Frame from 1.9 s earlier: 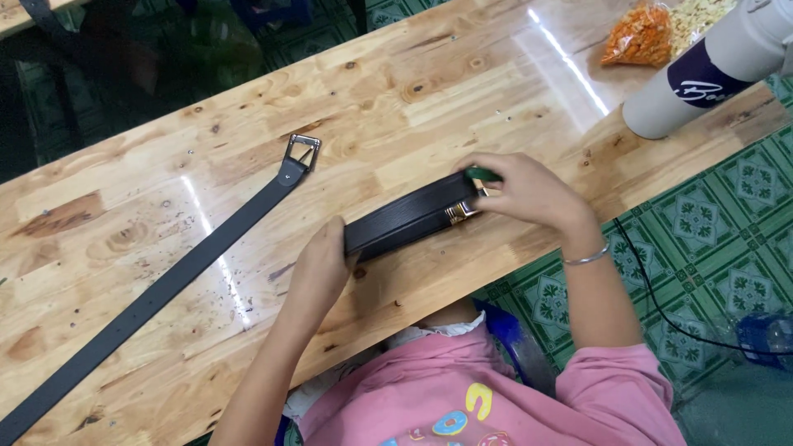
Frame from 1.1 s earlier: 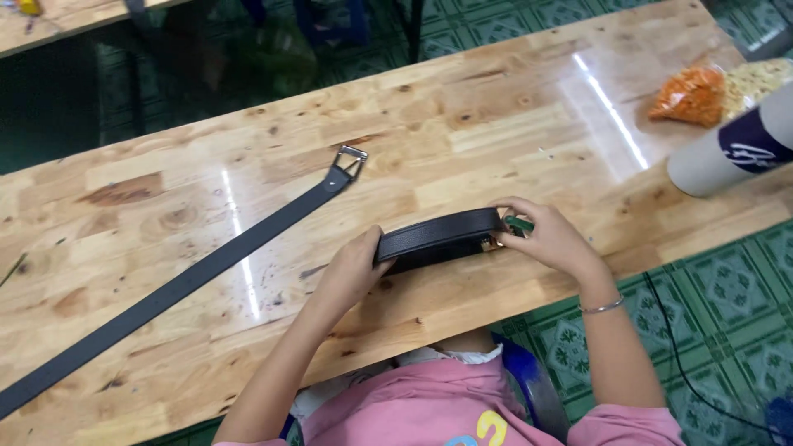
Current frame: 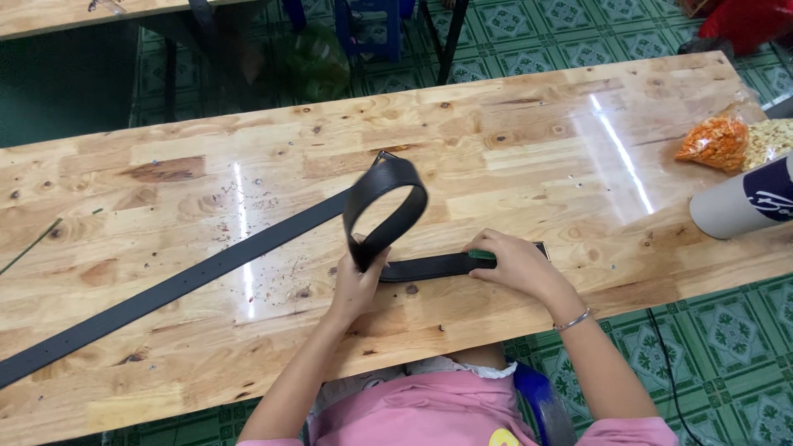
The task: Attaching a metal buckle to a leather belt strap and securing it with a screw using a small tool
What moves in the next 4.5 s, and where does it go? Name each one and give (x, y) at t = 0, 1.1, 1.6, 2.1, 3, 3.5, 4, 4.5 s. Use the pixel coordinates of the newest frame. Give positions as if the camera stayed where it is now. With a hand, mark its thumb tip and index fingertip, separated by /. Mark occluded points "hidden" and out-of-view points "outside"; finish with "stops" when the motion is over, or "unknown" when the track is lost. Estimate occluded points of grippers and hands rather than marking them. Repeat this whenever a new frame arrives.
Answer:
black belt with gold buckle: (394, 227) (329, 251) (331, 249) (445, 233) (484, 257) (492, 254) (485, 251) (440, 207)
small green screwdriver: (481, 255) (470, 257) (466, 259) (543, 234) (561, 258) (567, 221) (586, 241) (464, 270)
left hand: (385, 248)/(381, 251) (376, 245)/(361, 252) (366, 241)/(367, 258) (397, 261)/(392, 251) (425, 276)/(418, 257) (448, 286)/(430, 257) (437, 282)/(431, 249) (460, 192)/(448, 204)
right hand: (471, 277)/(467, 252) (459, 279)/(453, 253) (460, 279)/(454, 256) (498, 257)/(526, 179) (551, 264)/(540, 234) (540, 214)/(548, 211) (560, 228)/(562, 225) (437, 279)/(459, 252)

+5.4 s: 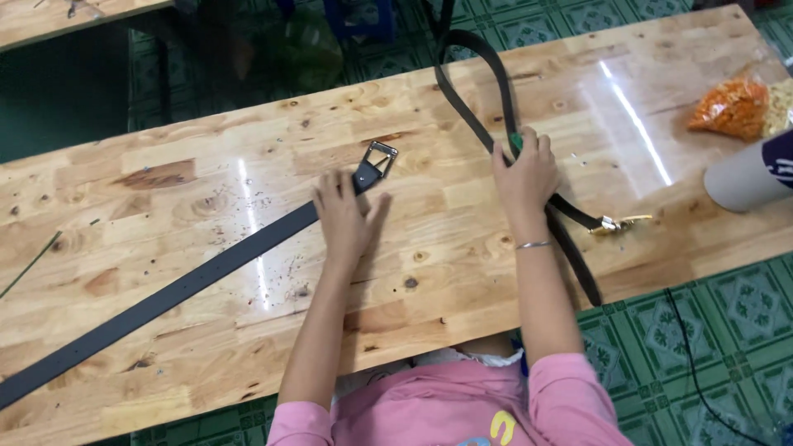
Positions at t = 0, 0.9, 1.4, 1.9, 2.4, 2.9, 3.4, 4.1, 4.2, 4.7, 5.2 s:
black belt with gold buckle: (508, 114) (516, 136) stops
black belt with silver pin buckle: (198, 278) (229, 278) (216, 283) (218, 283) (227, 292) (234, 283) stops
small green screwdriver: (515, 142) (450, 159) (433, 169) (453, 165) (457, 162) (454, 161) (456, 162) (456, 159) (462, 156) (425, 172) (411, 184)
left hand: (394, 198)/(352, 172) (408, 215)/(377, 167) (409, 206)/(388, 177) (412, 204)/(391, 177) (425, 227)/(406, 190) (369, 231)/(337, 199) (315, 222)/(287, 200) (345, 199)/(296, 163) (345, 199)/(294, 165) (409, 224)/(397, 201) (403, 225)/(391, 205)
right hand: (497, 146)/(522, 134) (450, 152)/(460, 135) (437, 156)/(437, 146) (464, 150)/(466, 140) (465, 145)/(467, 138) (460, 147)/(462, 140) (462, 147)/(463, 140) (461, 147)/(465, 139) (463, 150)/(468, 142) (428, 165)/(435, 144) (399, 188)/(401, 170)

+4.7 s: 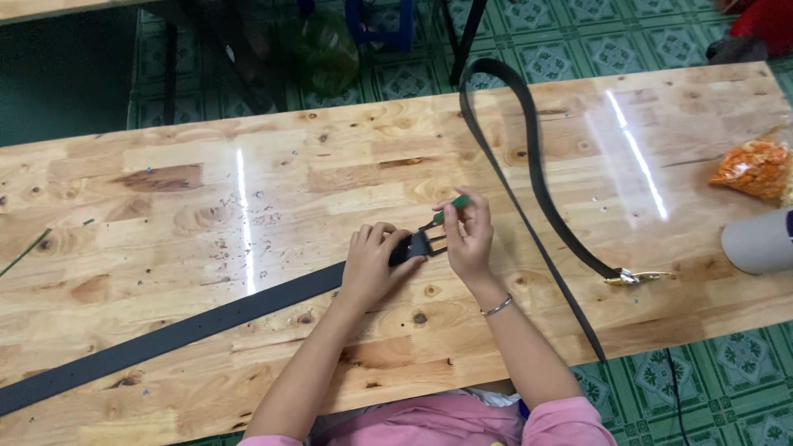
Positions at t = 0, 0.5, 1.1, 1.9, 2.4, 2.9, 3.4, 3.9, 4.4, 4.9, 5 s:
small green screwdriver: (445, 213) (430, 225) (442, 215) (429, 222) (417, 233) (414, 232) (417, 226) stops
right hand: (449, 206)/(459, 186) (416, 226)/(420, 208) (441, 213)/(456, 191) (419, 224)/(422, 204) (412, 234)/(416, 225) (401, 227)/(411, 223) (413, 225)/(414, 218) (411, 229)/(416, 224) (410, 230)/(418, 224) (419, 223)/(429, 208) (419, 225)/(415, 215)

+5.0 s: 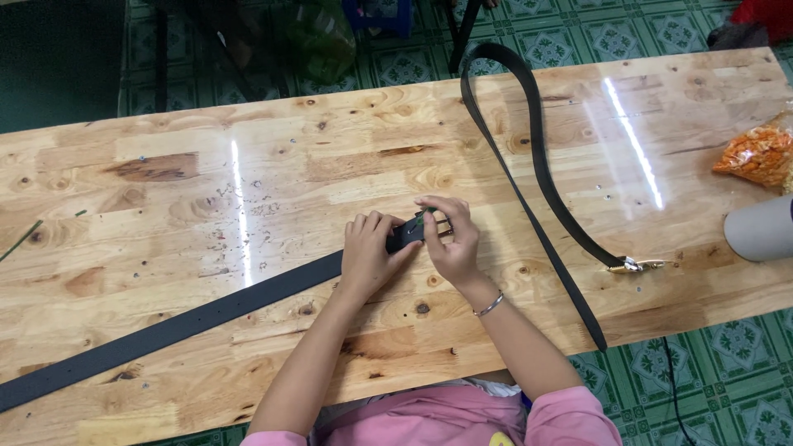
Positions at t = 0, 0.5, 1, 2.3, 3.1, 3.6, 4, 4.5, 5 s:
left hand: (415, 247)/(401, 226) (412, 245)/(404, 229) (410, 236)/(406, 231) (409, 236)/(406, 230) (343, 203)/(327, 183) (346, 206)/(340, 179) (369, 200)/(384, 220) (381, 229)/(378, 264) (392, 224)/(381, 254)

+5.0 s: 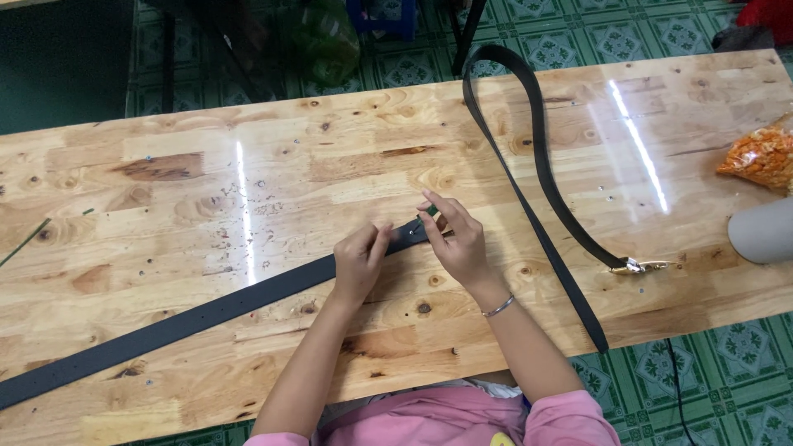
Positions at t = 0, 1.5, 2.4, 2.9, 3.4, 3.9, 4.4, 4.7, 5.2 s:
left hand: (394, 225)/(383, 255) (415, 247)/(405, 223) stops

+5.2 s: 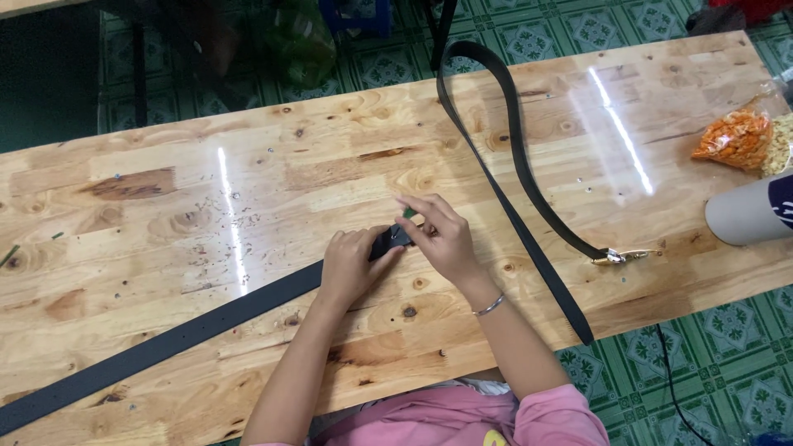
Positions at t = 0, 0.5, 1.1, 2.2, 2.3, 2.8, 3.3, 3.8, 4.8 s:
black belt with silver pin buckle: (213, 322) (214, 326) (223, 312) (221, 307) stops
small green screwdriver: (408, 214) (409, 213) (406, 212) (418, 208) (415, 208) (417, 210) (398, 213) (398, 209) (387, 205)
left hand: (400, 251)/(388, 230) (401, 252)/(390, 229) (402, 247)/(392, 226) (393, 234)/(377, 216) stops
right hand: (399, 219)/(396, 197) (405, 216)/(400, 193) (406, 213)/(398, 193) (417, 208)/(424, 191) (417, 207)/(420, 193) (418, 211)/(416, 195) (381, 214)/(382, 195) (385, 208)/(385, 189) (390, 206)/(376, 191)

